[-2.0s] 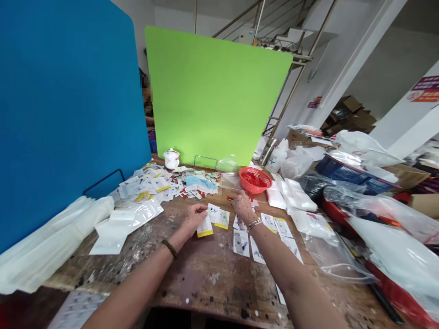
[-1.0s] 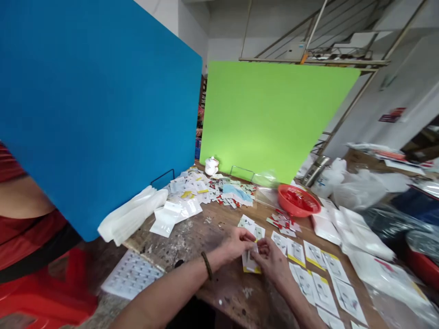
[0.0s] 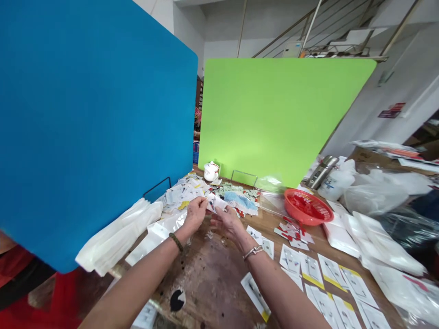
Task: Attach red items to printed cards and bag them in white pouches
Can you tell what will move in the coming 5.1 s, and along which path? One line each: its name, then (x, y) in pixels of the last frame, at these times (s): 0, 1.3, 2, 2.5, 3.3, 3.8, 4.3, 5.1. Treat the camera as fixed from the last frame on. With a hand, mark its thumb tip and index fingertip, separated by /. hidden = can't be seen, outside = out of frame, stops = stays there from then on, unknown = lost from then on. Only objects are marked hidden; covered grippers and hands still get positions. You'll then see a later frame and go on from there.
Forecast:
white printed card: (217, 204) (268, 235) (262, 235) (284, 275) (317, 321) outside outside outside
white printed card: hidden hidden hidden hidden hidden (279, 275) (263, 249) (265, 252)
small red and white packet: hidden hidden (286, 221) (290, 261) (325, 305) outside outside outside
small red and white packet: hidden hidden hidden hidden hidden hidden (280, 228) (270, 248)
left hand: (208, 200)/(210, 205) (272, 239)/(264, 239) (265, 240)/(259, 240) (293, 275)/(287, 272) (326, 323)/(311, 316) (280, 266)/(274, 262) (262, 245)/(255, 237) (270, 247)/(259, 242)
right hand: (214, 206)/(214, 204) (273, 234)/(276, 245) (287, 221)/(281, 223) (290, 253)/(290, 260) (323, 306)/(325, 290) outside/(325, 319) (282, 231)/(282, 232) (276, 253)/(272, 255)

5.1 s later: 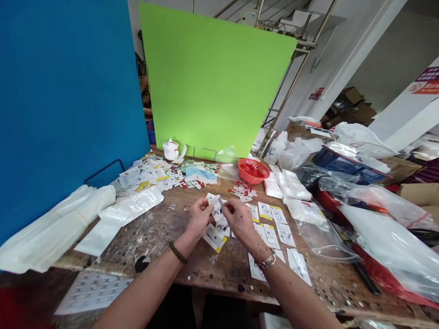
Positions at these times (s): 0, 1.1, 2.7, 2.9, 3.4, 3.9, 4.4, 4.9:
white printed card with yellow band: (215, 239) (215, 239) (206, 214) (208, 215) (214, 249) (215, 252) (212, 251) (212, 251)
white printed card: (215, 208) (233, 228) (238, 258) stops
small red and white packet: (220, 205) (234, 227) (238, 258) stops
small red and white packet: hidden hidden (248, 190) (246, 189) (240, 229) (241, 233) (236, 225) (245, 224)
left hand: (219, 204)/(212, 203) (225, 225)/(225, 223) (210, 214)/(207, 212) (210, 215)/(206, 213) (207, 251)/(211, 237) (214, 246)/(213, 245) (221, 224)/(221, 222) (224, 229)/(221, 226)
right hand: (225, 207)/(222, 210) (237, 229)/(235, 215) (246, 190)/(247, 191) (243, 191)/(246, 193) (239, 237)/(238, 222) (240, 240)/(235, 230) (236, 230)/(233, 223) (243, 229)/(241, 224)

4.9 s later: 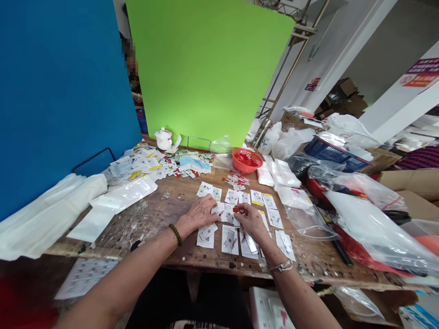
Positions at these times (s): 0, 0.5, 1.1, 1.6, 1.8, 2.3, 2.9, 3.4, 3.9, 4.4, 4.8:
left hand: (217, 215)/(215, 212) (215, 213)/(214, 216) (208, 209)/(210, 212) (204, 196)/(206, 198) (203, 195)/(206, 195) (203, 195)/(206, 194) (203, 195)/(206, 194) (203, 195)/(206, 194) (204, 195)/(206, 194) (200, 193)/(202, 190) (187, 209)/(188, 207)
right hand: (235, 214)/(234, 210) (233, 213)/(234, 211) (221, 217)/(216, 220) (214, 195)/(211, 197) (215, 194)/(213, 196) (243, 181)/(239, 180) (247, 175)/(243, 174) (239, 178)/(238, 177) (240, 175)/(237, 173) (230, 238)/(226, 241) (234, 243)/(229, 244)

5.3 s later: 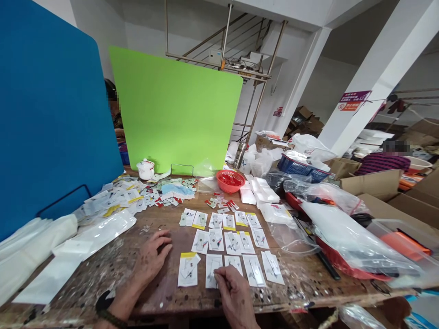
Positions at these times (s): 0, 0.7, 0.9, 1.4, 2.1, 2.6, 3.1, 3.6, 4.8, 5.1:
right hand: (218, 273)/(215, 276) (217, 273)/(214, 276) (219, 273)/(214, 276) (220, 275)/(216, 276) (260, 279)/(258, 277) (244, 291)/(241, 290) (243, 290)/(241, 289) (243, 288)/(241, 289) (244, 285)/(241, 287) (244, 284)/(241, 287)

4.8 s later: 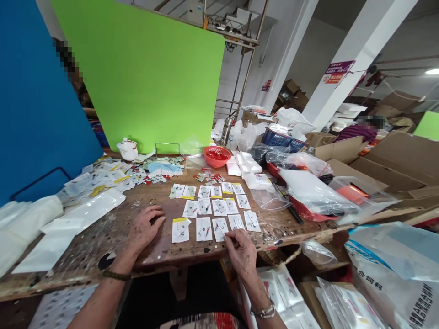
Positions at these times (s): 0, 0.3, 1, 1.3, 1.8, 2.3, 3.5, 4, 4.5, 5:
left hand: (164, 215)/(164, 216) (164, 215)/(164, 215) (162, 216)/(165, 216) (162, 217)/(165, 217) (162, 208)/(167, 206) (173, 196)/(178, 197) (173, 193)/(178, 187) stops
right hand: (228, 236)/(225, 238) (228, 236)/(225, 238) (226, 236)/(225, 239) (225, 237)/(225, 240) (226, 235)/(226, 237) (214, 227)/(214, 230) (199, 180)/(199, 181) (205, 177)/(203, 180) (203, 179)/(202, 180) (209, 175)/(207, 176)

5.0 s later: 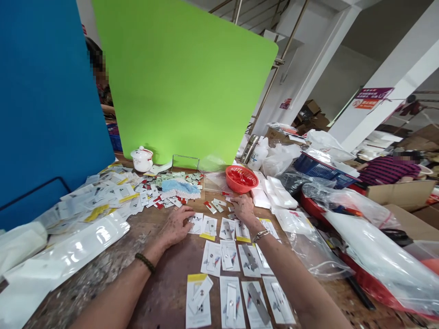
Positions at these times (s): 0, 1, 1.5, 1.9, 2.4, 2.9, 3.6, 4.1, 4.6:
small red and white packet: hidden hidden hidden hidden hidden (241, 206) (211, 197) (192, 182) hidden
left hand: (190, 223)/(197, 216) (190, 222)/(197, 215) (190, 222)/(196, 215) (191, 222)/(196, 215) (190, 221)/(196, 214) (190, 221)/(196, 215) (186, 214)/(192, 213) (181, 202)/(186, 204) (184, 198)/(190, 200)

